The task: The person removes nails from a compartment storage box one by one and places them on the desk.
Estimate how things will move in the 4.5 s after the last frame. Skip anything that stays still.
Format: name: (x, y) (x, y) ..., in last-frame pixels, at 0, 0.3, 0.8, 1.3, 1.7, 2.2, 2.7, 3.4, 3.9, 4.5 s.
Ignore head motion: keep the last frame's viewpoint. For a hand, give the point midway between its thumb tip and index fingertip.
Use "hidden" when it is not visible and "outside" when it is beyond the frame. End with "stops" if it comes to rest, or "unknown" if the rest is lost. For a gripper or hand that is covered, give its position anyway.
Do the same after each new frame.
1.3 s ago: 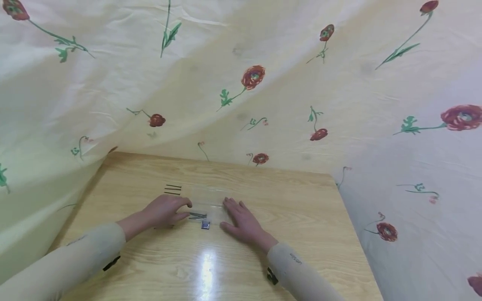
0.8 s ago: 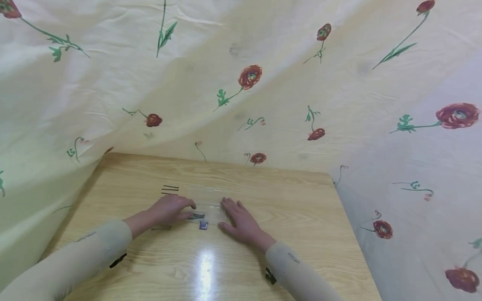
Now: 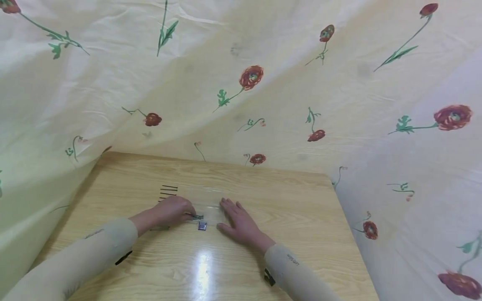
dark metal nail: hidden hidden hidden (195, 218) (193, 211) (171, 208) (161, 228) (158, 235) (158, 235) hidden
left hand: (201, 219) (200, 219) (202, 220) (202, 219) (201, 214) (180, 211) (167, 231) (167, 237) (165, 236) (185, 219)

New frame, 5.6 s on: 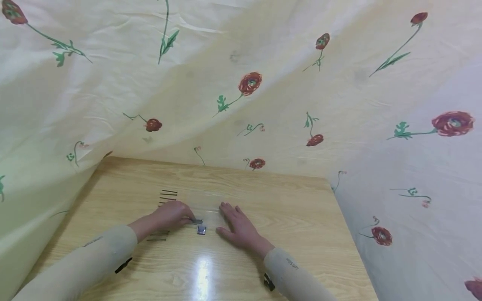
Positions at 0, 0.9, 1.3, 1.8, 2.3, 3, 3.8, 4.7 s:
dark metal nail: hidden (195, 222) (194, 221) (178, 218) (163, 240) (157, 249) stops
left hand: (200, 223) (203, 225) (203, 222) (185, 221) (171, 242) (166, 250) (166, 243) (200, 218)

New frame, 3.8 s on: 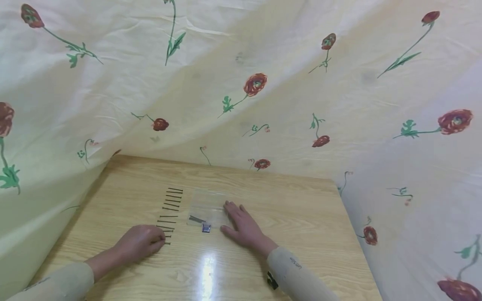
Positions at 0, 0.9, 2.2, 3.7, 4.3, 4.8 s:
dark metal nail: hidden hidden (200, 221) (178, 222) (163, 248) (162, 247)
left hand: (171, 241) (204, 217) (209, 224) (186, 224) (173, 250) (170, 250)

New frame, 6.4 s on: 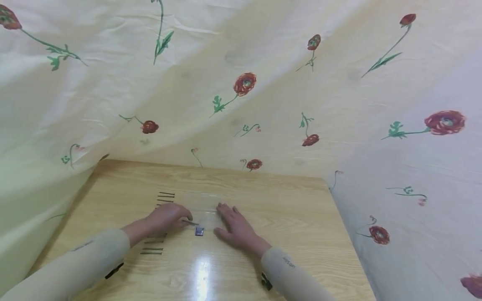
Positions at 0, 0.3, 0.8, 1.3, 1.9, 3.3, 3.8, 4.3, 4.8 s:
dark metal nail: hidden hidden (192, 222) (193, 222) (193, 219) (152, 261) stops
left hand: (197, 223) (198, 225) (200, 224) (200, 223) (200, 220) (162, 263) (158, 263) (175, 243) (197, 222)

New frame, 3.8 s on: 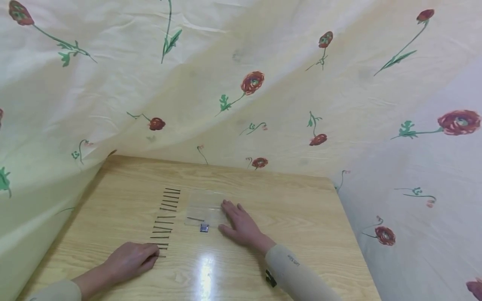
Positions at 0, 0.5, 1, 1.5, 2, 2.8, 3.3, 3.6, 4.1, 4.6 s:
left hand: (163, 259) (180, 240) (202, 220) (205, 219) (207, 221) (205, 222) (205, 222) (205, 220) stops

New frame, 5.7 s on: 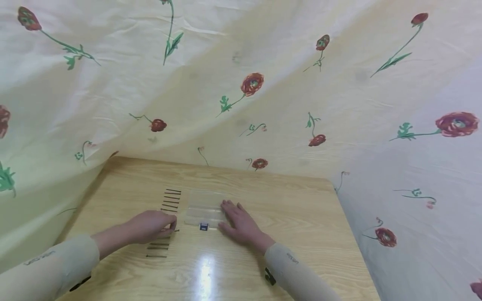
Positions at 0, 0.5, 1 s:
dark metal nail: (171, 230) (161, 255) (153, 266)
left hand: (180, 233) (171, 257) (163, 268)

